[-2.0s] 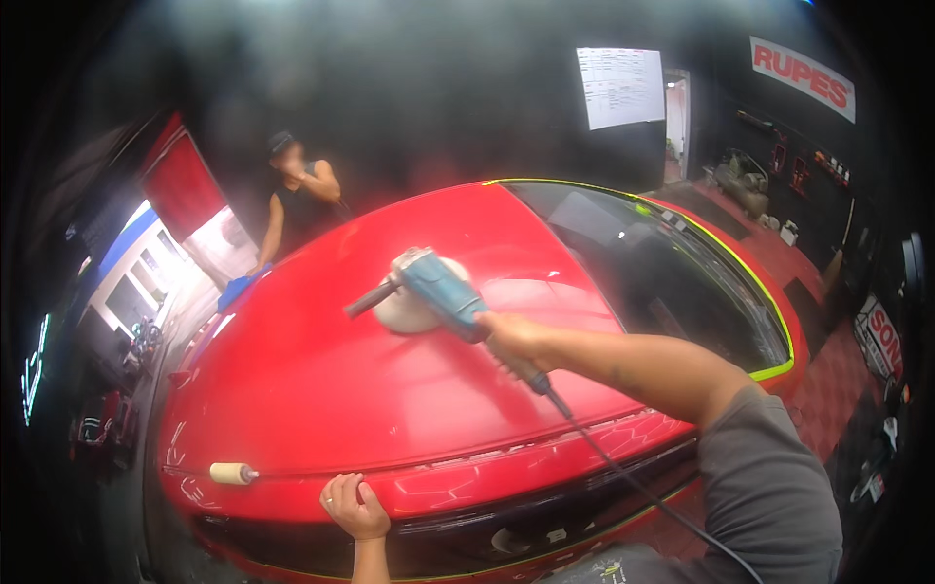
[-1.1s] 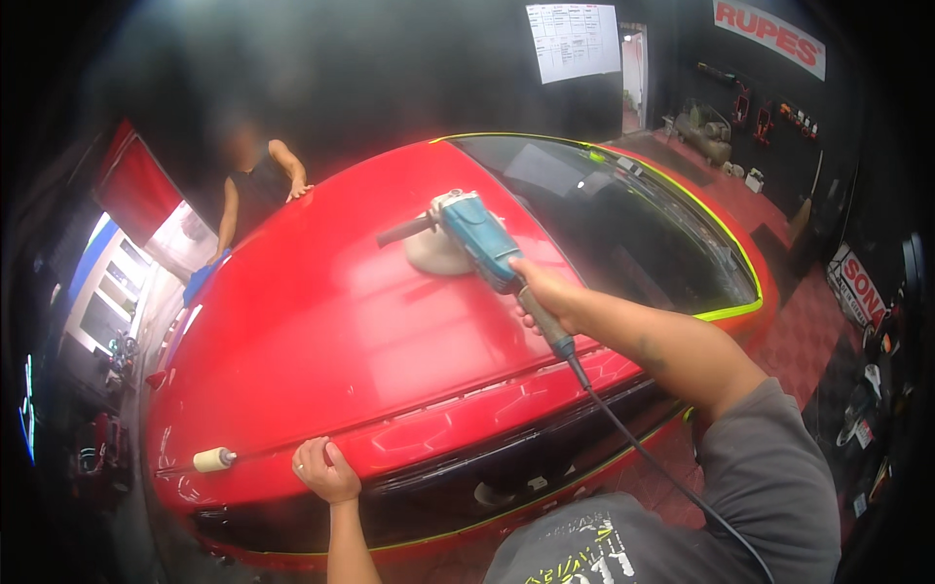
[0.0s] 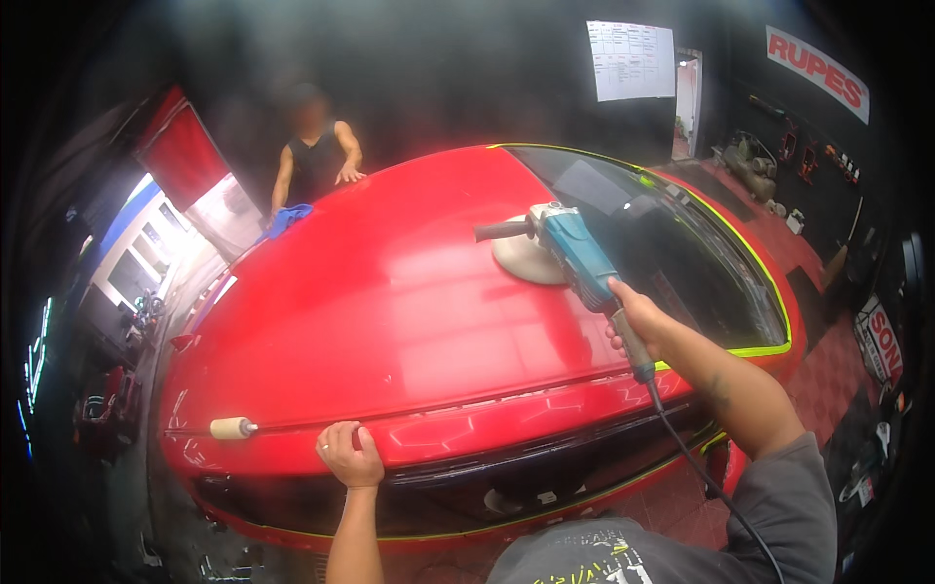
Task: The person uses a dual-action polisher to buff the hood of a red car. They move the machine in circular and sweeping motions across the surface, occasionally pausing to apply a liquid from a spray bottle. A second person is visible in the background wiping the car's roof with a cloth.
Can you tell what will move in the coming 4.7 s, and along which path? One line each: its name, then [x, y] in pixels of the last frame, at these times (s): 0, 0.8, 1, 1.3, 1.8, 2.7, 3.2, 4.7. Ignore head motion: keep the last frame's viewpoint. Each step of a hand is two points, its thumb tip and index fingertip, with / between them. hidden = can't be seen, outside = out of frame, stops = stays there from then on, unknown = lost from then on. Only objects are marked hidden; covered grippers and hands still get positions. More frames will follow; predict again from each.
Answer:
teal polisher with white pad: [570, 250] [439, 276] [402, 290] [377, 310] [435, 303] [594, 274] [618, 276] [596, 224]
left hand: [363, 431]/[357, 426] [370, 430]/[362, 424] [372, 429]/[363, 423] [368, 430]/[360, 425] [355, 431]/[348, 425] [351, 431]/[346, 427] [475, 425]/[451, 409] [485, 421]/[462, 417]
right hand: [608, 278]/[608, 315] [483, 307]/[490, 337] [430, 317]/[443, 342] [408, 384]/[413, 358] [458, 394]/[461, 353] [606, 360]/[602, 336] [625, 366]/[621, 340] [602, 278]/[602, 273]

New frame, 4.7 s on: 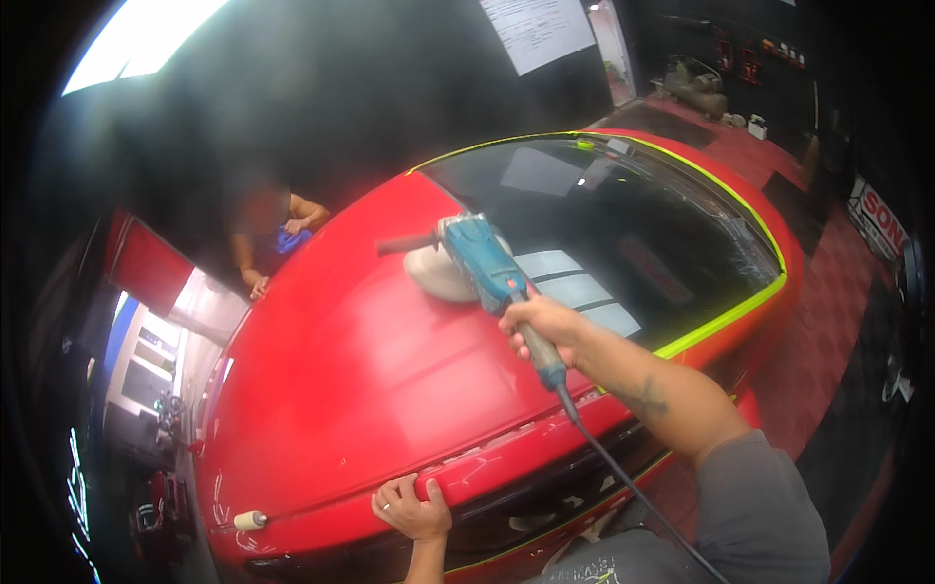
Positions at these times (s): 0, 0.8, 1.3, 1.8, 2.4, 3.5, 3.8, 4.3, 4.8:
teal polisher with white pad: [481, 263] [432, 237] [348, 293] [297, 349] [415, 267] [427, 264] [423, 269] [413, 277] [402, 293]
right hand: [500, 323]/[503, 314] [449, 280]/[454, 277] [367, 341]/[372, 328] [303, 390]/[326, 377] [439, 285]/[446, 312] [453, 282]/[462, 312] [455, 289]/[462, 316] [446, 297]/[453, 325] [433, 313]/[447, 337]

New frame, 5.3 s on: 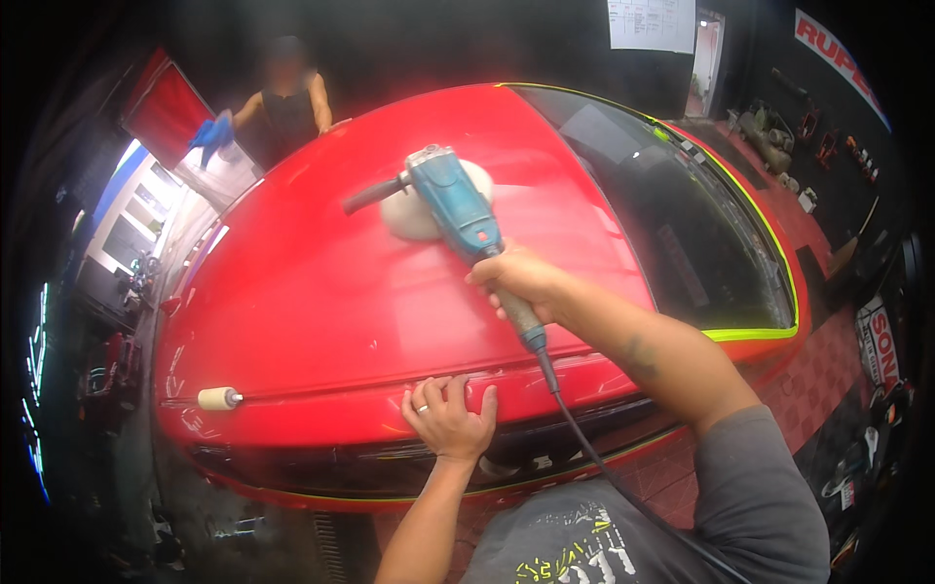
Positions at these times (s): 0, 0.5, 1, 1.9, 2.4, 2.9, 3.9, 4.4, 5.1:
teal polisher with white pad: [451, 200] [390, 242] [497, 212] [449, 226] [397, 247] [493, 246] [574, 262] [410, 270] [595, 231]
left hand: [491, 387]/[462, 379] [480, 387]/[451, 381] [479, 384]/[456, 376] [483, 384]/[458, 377] [477, 387]/[447, 376] [470, 385]/[451, 377] [466, 383]/[445, 377] [462, 390]/[446, 380] [475, 388]/[453, 382]
right hand: [469, 279]/[475, 262] [398, 319]/[420, 297] [518, 255]/[518, 272] [483, 266]/[481, 286] [401, 324]/[425, 300] [498, 353]/[510, 310] [573, 378]/[578, 332] [438, 361]/[451, 319] [612, 322]/[619, 295]

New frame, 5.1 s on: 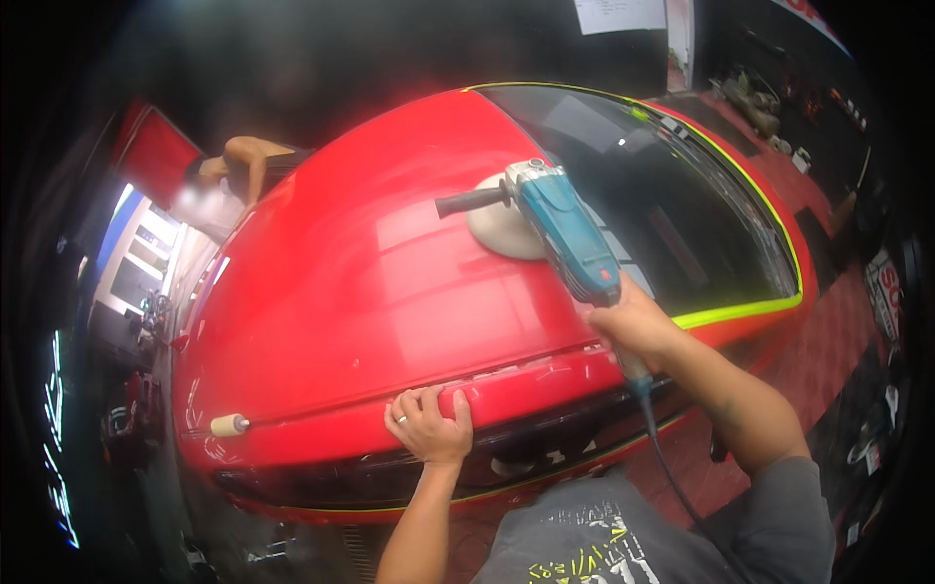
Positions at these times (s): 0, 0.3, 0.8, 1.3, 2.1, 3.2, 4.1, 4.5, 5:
teal polisher with white pad: [557, 226] [460, 255] [345, 273] [487, 247] [465, 268] [421, 278] [502, 241] [396, 288] [404, 300]
left hand: [460, 393]/[439, 390] [470, 391]/[448, 387] [462, 398]/[437, 393] [456, 395]/[436, 389] [454, 395]/[434, 390] [458, 395]/[439, 389] [449, 390]/[435, 381] [364, 317]/[405, 305] [368, 291]/[417, 276]
right hand: [582, 317]/[590, 288] [507, 340]/[518, 298] [373, 354]/[389, 310] [497, 355]/[514, 303] [478, 386]/[488, 325] [453, 382]/[461, 331] [515, 318]/[532, 300] [418, 359]/[430, 337] [417, 379]/[434, 337]

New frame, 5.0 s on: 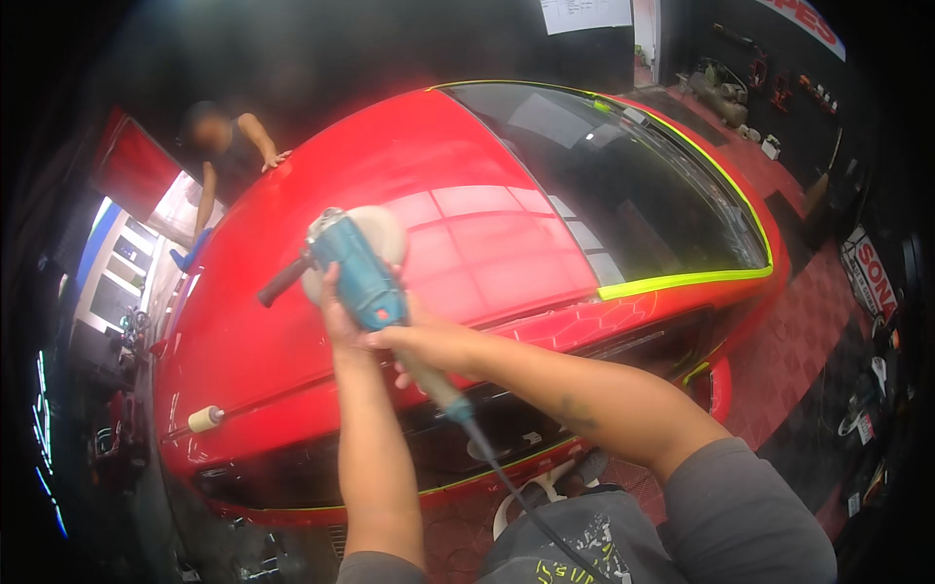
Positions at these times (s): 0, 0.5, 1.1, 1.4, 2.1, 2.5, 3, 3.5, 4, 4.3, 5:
teal polisher with white pad: [358, 272] [514, 232] [512, 232] [577, 231] [383, 264] [355, 278] [526, 220] [446, 243] [500, 231] [536, 218] [540, 207]
left hand: [325, 267]/[372, 253] [491, 213]/[525, 221] [486, 210]/[518, 223] [572, 217]/[577, 217] [383, 239]/[413, 233] [358, 254]/[389, 245] [534, 199]/[551, 198] [436, 232]/[459, 216] [496, 219]/[513, 210] [541, 211]/[557, 206] [546, 200]/[560, 194]
right hand: [370, 341]/[388, 307] [528, 319]/[533, 281] [530, 320]/[532, 272] [592, 322]/[591, 298] [450, 309]/[455, 305] [441, 336]/[431, 305] [586, 320]/[590, 254] [515, 330]/[523, 260] [573, 320]/[571, 263] [602, 318]/[606, 264] [614, 302]/[626, 234]

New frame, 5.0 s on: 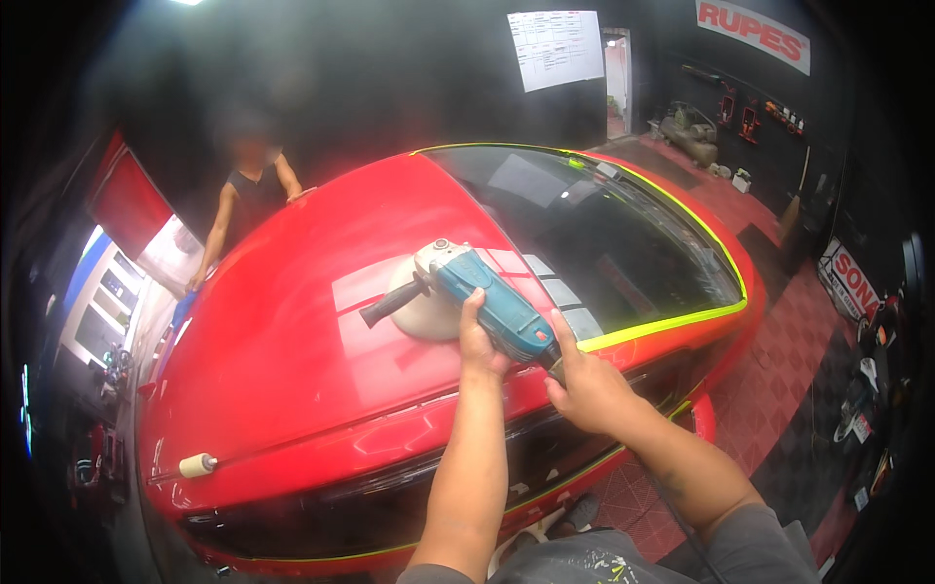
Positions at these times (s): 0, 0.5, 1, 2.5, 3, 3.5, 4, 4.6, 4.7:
teal polisher with white pad: [475, 296] [519, 274] [468, 205] [519, 294] [473, 235] [430, 212] [402, 209] [431, 201] [429, 202]
left hand: [481, 290]/[499, 280] [468, 364]/[460, 354] [359, 431]/[350, 428] [307, 455]/[295, 449] [280, 462]/[269, 455] stops
right hand: [548, 385]/[560, 318] [586, 350]/[588, 283] [526, 256]/[526, 206] [593, 380]/[599, 306] [540, 297]/[538, 236] [479, 256]/[482, 216] [451, 246]/[451, 207] [475, 239]/[473, 201] [476, 240]/[475, 202]

